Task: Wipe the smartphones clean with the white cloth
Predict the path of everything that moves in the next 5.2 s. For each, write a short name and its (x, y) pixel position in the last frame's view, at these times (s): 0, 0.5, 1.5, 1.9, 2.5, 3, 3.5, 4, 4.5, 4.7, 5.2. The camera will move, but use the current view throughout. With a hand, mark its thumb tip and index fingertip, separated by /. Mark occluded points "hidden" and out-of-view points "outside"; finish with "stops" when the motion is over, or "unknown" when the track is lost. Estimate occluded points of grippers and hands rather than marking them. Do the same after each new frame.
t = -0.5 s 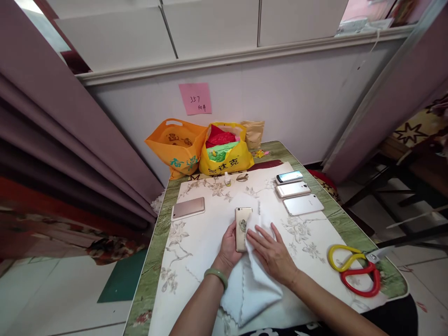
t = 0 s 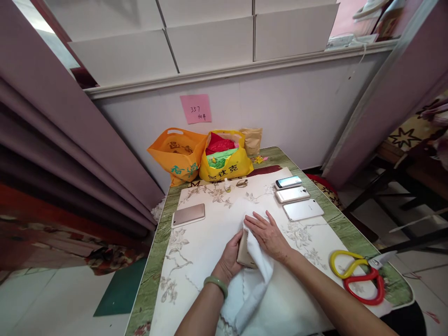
gold smartphone with ring holder and white front: (244, 246) (242, 237) (243, 233) (237, 227) (244, 238) (248, 256) (249, 241) (249, 229) (244, 224) (240, 222) (235, 220)
white cloth: (258, 268) (256, 280) (249, 283) (245, 283) (254, 277) (258, 273) (254, 267) (252, 270) (247, 275) (244, 280) (246, 280)
left hand: (245, 229)/(254, 230) (246, 234)/(245, 226) (232, 224)/(246, 223) (224, 226)/(240, 224) (242, 232)/(249, 224) (253, 242)/(256, 239) (248, 228)/(253, 237) (248, 225)/(248, 236) (237, 218)/(239, 230) (233, 217)/(236, 227) (225, 216)/(230, 224)
right hand: (255, 232)/(243, 222) (262, 255)/(250, 248) (245, 269)/(234, 255) (230, 263)/(226, 237) (256, 240)/(251, 223) (252, 225)/(247, 217) (259, 216)/(256, 221) (261, 214)/(257, 218) (257, 228)/(256, 239) (255, 234)/(254, 246) (251, 235)/(252, 246)

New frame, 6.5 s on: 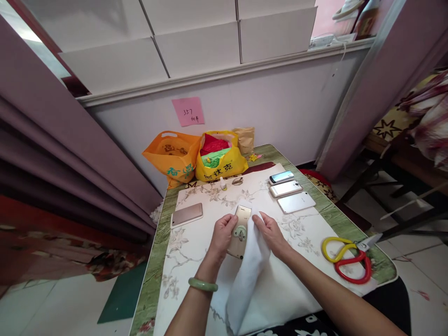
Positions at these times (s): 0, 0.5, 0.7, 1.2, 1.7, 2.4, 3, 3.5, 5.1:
gold smartphone with ring holder and white front: (239, 232) (244, 230) (242, 232) (234, 221) (232, 226) (242, 232) (248, 224) (238, 231) (246, 234)
white cloth: (249, 267) (246, 269) (248, 265) (244, 271) (246, 267) (250, 265) (249, 270) (255, 261) (261, 266)
left hand: (240, 217)/(239, 226) (240, 218)/(240, 226) (239, 221)/(240, 229) (228, 221)/(229, 222) (227, 223)/(236, 228) (242, 240)/(249, 238) (249, 239)/(236, 226) (245, 236)/(236, 218) (238, 230)/(247, 224)
right hand: (254, 215)/(252, 221) (254, 219)/(253, 230) (252, 214)/(249, 223) (249, 223)/(247, 230) (252, 218)/(246, 222) (256, 214)/(254, 218) (253, 223)/(249, 224) (271, 223)/(269, 228) (292, 235)/(291, 237)

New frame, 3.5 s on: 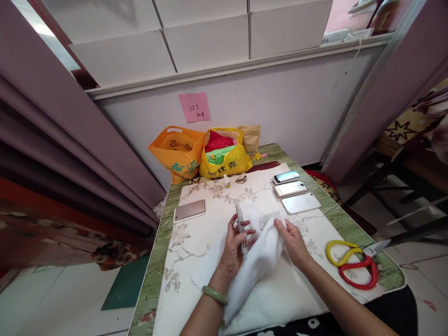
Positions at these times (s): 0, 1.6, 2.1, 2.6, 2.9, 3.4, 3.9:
gold smartphone with ring holder and white front: (241, 229) (248, 232) (246, 231) (244, 231) (242, 228) (220, 234) (221, 230)
white cloth: (256, 259) (262, 264) (263, 264) (264, 263) (265, 263) (252, 262) (245, 244)
left hand: (247, 234)/(238, 216) (240, 228)/(249, 222) (247, 230)/(246, 223) (246, 230)/(245, 222) (243, 228)/(242, 218) (218, 234)/(221, 224) (216, 227)/(220, 215)
right hand: (275, 222)/(271, 227) (295, 235)/(294, 237) (311, 250)/(314, 246) unknown

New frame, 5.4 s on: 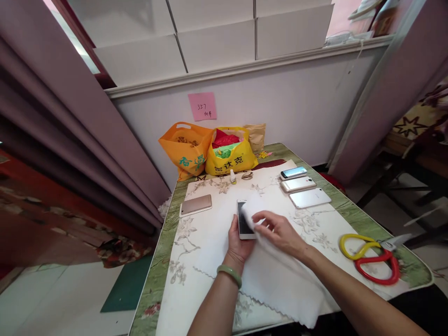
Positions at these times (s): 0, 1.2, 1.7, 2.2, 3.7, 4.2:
gold smartphone with ring holder and white front: (245, 220) (252, 219) (254, 224) hidden (260, 226) (258, 220)
white cloth: (267, 264) (267, 254) (271, 255) stops
left hand: (238, 214)/(249, 210) (248, 213)/(255, 211) (250, 213)/(259, 213) (250, 213)/(257, 214) (257, 215)/(263, 217) (251, 212)/(262, 211)
right hand: (262, 218)/(261, 216) (261, 223)/(256, 219) (262, 222)/(256, 216) (257, 232)/(250, 224) (271, 207)/(268, 204) (279, 199)/(277, 198)

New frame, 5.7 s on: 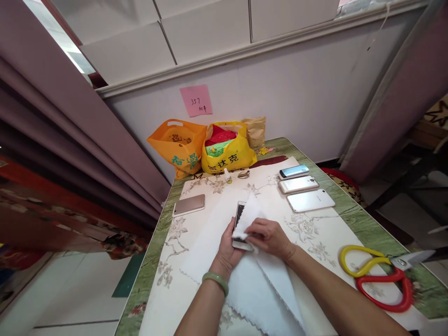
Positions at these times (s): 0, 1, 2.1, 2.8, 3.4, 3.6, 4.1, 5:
gold smartphone with ring holder and white front: (241, 227) (240, 223) (239, 218) (247, 232) (246, 234) (243, 234) (244, 245) (242, 247)
left hand: (238, 218)/(246, 217) (241, 221)/(247, 221) (239, 220)/(246, 218) (242, 220)/(248, 218) (242, 220)/(249, 219) (242, 220)/(249, 220) (244, 222)/(250, 223) (230, 217)/(255, 223)
right hand: (248, 234)/(247, 231) (244, 242)/(239, 232) (245, 234)/(244, 234) (252, 222)/(251, 220) (252, 226)/(249, 224) (246, 233)/(242, 230) (247, 234)/(238, 230) (246, 233)/(237, 233)

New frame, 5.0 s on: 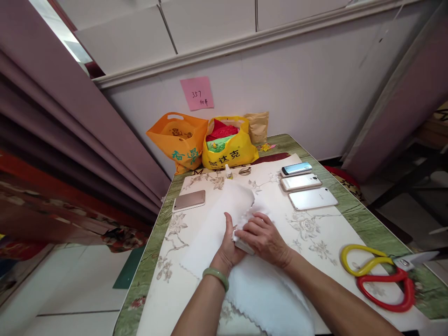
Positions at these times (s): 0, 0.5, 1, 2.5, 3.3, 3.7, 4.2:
gold smartphone with ring holder and white front: (243, 244) (243, 243) (252, 230) (243, 224) (252, 231) (254, 235) (237, 213)
white cloth: (255, 273) (257, 271) (260, 272) (257, 264) (260, 266) (262, 271) (256, 258)
left hand: (231, 213)/(256, 220) (232, 213)/(257, 219) (249, 224)/(256, 215) (237, 217)/(242, 216) (240, 219)/(243, 215) (243, 219)/(251, 221) (227, 204)/(234, 206)
right hand: (247, 230)/(238, 229) (247, 230)/(238, 230) (264, 207)/(261, 204) (253, 220)/(264, 226) (262, 209)/(262, 217) (263, 209)/(263, 219) (253, 219)/(259, 229)

